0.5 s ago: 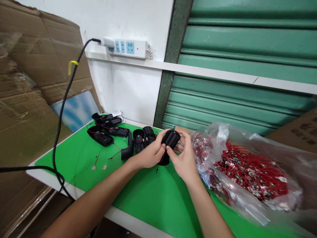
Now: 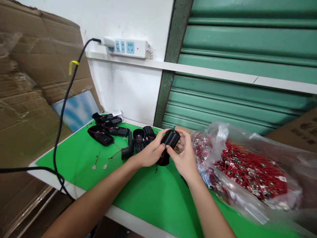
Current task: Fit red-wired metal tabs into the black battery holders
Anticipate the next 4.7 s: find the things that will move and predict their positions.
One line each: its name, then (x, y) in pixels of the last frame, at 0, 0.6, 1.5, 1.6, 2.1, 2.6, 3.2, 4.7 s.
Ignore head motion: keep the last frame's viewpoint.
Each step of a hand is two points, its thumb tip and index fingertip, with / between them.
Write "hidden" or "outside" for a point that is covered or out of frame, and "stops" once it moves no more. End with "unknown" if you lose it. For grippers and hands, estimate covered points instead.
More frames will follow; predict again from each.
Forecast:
black battery holder: (167, 145) (166, 147) (156, 133) (158, 136) (160, 139) (160, 140) (163, 143) (163, 145)
red-wired metal tab: hidden hidden (166, 146) (168, 147) (175, 141) (178, 138) (178, 140) hidden
left hand: (165, 145)/(170, 130) (170, 144)/(168, 129) (155, 130)/(157, 129) (158, 132)/(159, 133) (161, 137)/(162, 139) (160, 136)/(165, 140) (162, 139)/(169, 143) (167, 143)/(169, 136)
right hand: (166, 145)/(175, 132) (171, 140)/(175, 130) (170, 145)/(169, 146) (173, 142)/(170, 144) (179, 138)/(174, 141) (183, 136)/(180, 136) (176, 139)/(175, 141) (170, 142)/(172, 131)

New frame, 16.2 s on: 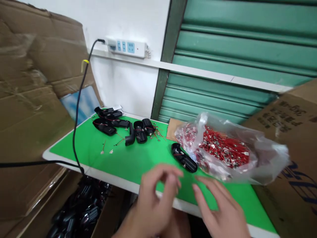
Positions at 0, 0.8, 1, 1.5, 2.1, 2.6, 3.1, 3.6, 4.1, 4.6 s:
black battery holder: (184, 158) (160, 133) (161, 131) (165, 135) stops
red-wired metal tab: hidden hidden (175, 126) (175, 132) (173, 136) (169, 135) (170, 135) (169, 134) (167, 134) hidden
left hand: (169, 175)/(177, 174) (161, 125)/(168, 136) (159, 124)/(166, 125) (165, 136)/(168, 126) (162, 133)/(165, 123) (163, 135)/(170, 125) stops
right hand: (197, 194)/(193, 184) (162, 136)/(164, 119) (172, 124)/(175, 124) (171, 129)/(174, 130) (169, 132)/(165, 131) (168, 135)/(171, 123) (169, 134)/(173, 125) (168, 135)/(171, 127) (167, 135)/(168, 131) (168, 136)/(167, 133)

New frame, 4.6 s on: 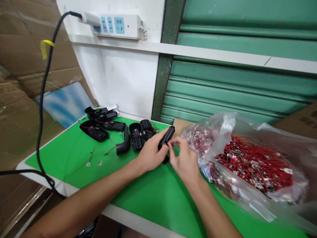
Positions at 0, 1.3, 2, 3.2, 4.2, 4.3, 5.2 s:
black battery holder: (166, 142) (170, 142) (167, 143) (157, 131) (158, 134) (159, 135) (165, 142)
red-wired metal tab: hidden hidden hidden (169, 142) (175, 133) (172, 134) (172, 143)
left hand: (166, 144)/(172, 129) (168, 142)/(173, 130) (165, 141)/(174, 132) (158, 128)/(161, 128) (156, 130)/(166, 131) (157, 131)/(168, 133) (165, 137)/(165, 143)
right hand: (171, 145)/(170, 141) (169, 144)/(177, 126) (172, 144)/(177, 126) (175, 140)/(174, 143) (171, 141)/(178, 132) (171, 142)/(173, 132) (173, 141)/(172, 144)

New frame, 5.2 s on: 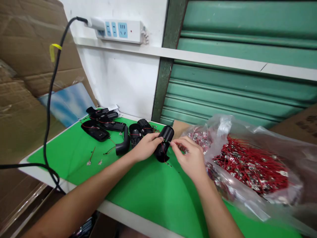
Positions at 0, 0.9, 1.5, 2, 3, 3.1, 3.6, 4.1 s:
right hand: (173, 142)/(171, 145) (171, 143)/(169, 145) (170, 143)/(168, 145) (169, 144)/(166, 145) (167, 145)/(165, 147) (167, 146)/(165, 148) (170, 145)/(169, 147) (169, 145)/(169, 148)

